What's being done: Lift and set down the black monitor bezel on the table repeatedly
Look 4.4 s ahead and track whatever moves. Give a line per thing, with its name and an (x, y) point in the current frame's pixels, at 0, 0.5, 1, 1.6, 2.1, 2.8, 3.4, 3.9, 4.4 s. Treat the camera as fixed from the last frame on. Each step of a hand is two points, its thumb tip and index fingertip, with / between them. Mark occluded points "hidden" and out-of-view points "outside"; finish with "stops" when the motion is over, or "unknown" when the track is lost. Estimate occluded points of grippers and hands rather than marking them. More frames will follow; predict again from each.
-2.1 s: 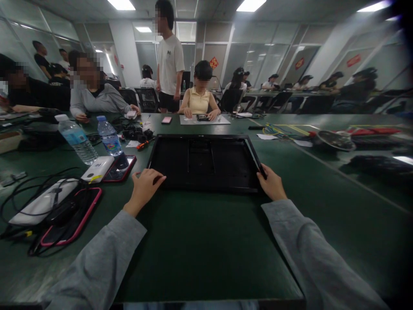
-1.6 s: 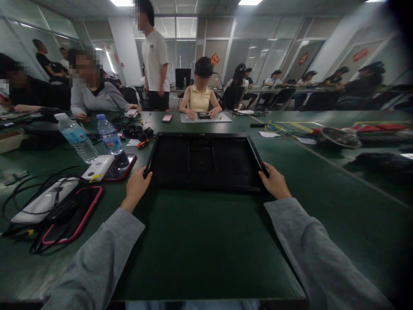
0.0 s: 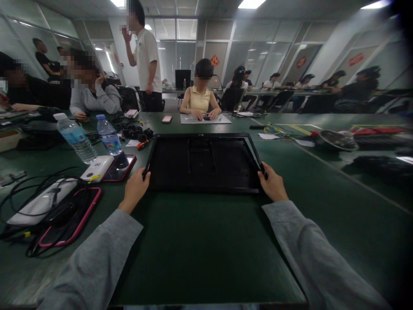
left hand: (149, 173)/(146, 170) (150, 173)/(145, 169) (148, 171)/(143, 172) (145, 171)/(140, 167) (183, 180)/(178, 163) (162, 171)/(158, 158) (147, 171)/(143, 165) stops
right hand: (258, 173)/(260, 162) (257, 172)/(258, 164) (257, 172)/(257, 164) (260, 173)/(260, 165) (208, 181)/(204, 167) (231, 173)/(230, 160) (259, 173)/(258, 164) (259, 174)/(259, 165) (214, 151)/(220, 139)

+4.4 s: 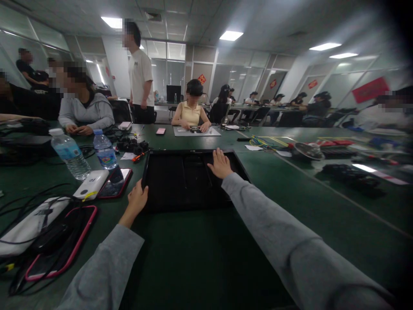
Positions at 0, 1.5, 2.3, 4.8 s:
right hand: (209, 164)/(214, 152) (249, 183)/(251, 175) (249, 185)/(250, 176) unknown

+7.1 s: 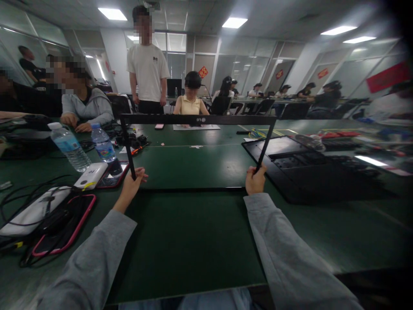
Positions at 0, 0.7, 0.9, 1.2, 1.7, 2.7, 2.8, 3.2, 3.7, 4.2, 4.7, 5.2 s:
black monitor bezel frame: (196, 155) (192, 152) (196, 151) (197, 160) (196, 158) (193, 153) (192, 152) (189, 163) (188, 174) stops
left hand: (145, 169)/(144, 170) (136, 170)/(131, 166) (137, 170)/(132, 168) (139, 170)/(134, 170) (140, 171)/(135, 170) (140, 172)/(134, 167) (140, 172)/(133, 167) (141, 175)/(137, 172) (143, 181)/(140, 179) (151, 180)/(149, 173) (160, 187)/(158, 180) (165, 196)/(161, 182)
right hand: (251, 169)/(258, 161) (248, 169)/(252, 162) (252, 168)/(257, 162) (252, 167)/(255, 164) (248, 169)/(250, 165) (244, 171)/(244, 168) (244, 171)/(245, 166) (242, 172)/(242, 167) (239, 177)/(237, 175) (242, 175)/(239, 171) (240, 177)/(238, 175) (239, 177)/(240, 172)

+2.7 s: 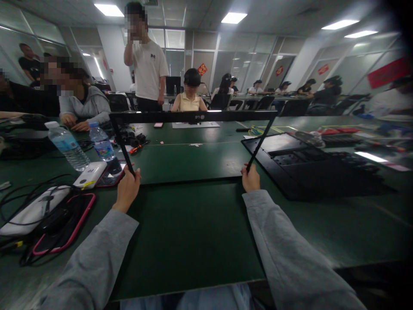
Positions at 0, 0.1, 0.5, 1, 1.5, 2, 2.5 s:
black monitor bezel frame: (192, 151) (191, 149) (188, 160) (188, 172) stops
left hand: (139, 170)/(133, 165) (139, 170)/(132, 165) (140, 174)/(136, 171) (142, 179)/(140, 178) (150, 179)/(148, 171) (159, 185)/(157, 178) (164, 194)/(160, 180)
right hand: (243, 168)/(243, 165) (243, 168)/(244, 163) (241, 169)/(241, 164) (238, 174)/(237, 173) (241, 172)/(239, 169) stops

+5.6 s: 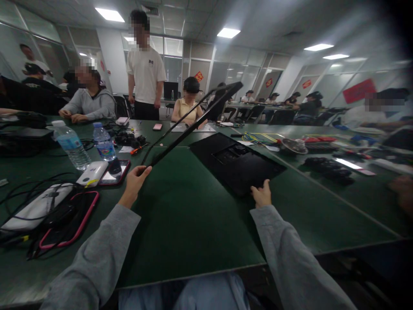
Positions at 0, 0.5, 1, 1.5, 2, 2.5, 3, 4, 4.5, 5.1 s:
black monitor bezel frame: (190, 127) (197, 136) (194, 154) (190, 162) (190, 162) (191, 162) (190, 165) stops
left hand: (151, 168)/(147, 168) (153, 170)/(147, 168) (160, 177)/(153, 174) (161, 184)/(156, 179) (162, 184)/(156, 182) (154, 173)/(149, 173) (142, 176)/(139, 172) stops

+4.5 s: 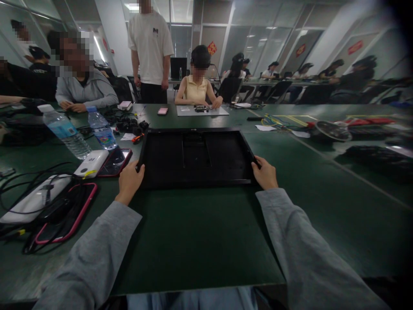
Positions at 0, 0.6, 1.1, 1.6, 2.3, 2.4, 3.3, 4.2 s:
left hand: (143, 165)/(140, 161) (143, 165)/(140, 161) (144, 165)/(140, 162) (143, 164)/(137, 164) (137, 162)/(131, 158) (139, 158)/(131, 151) (187, 166)/(186, 156) (185, 166)/(185, 162)
right hand: (253, 164)/(253, 156) (253, 164)/(253, 157) (252, 164)/(253, 157) (252, 163)/(253, 157) (255, 162)/(255, 155) (253, 159)/(253, 151) (207, 163)/(207, 152) (209, 163)/(206, 160)

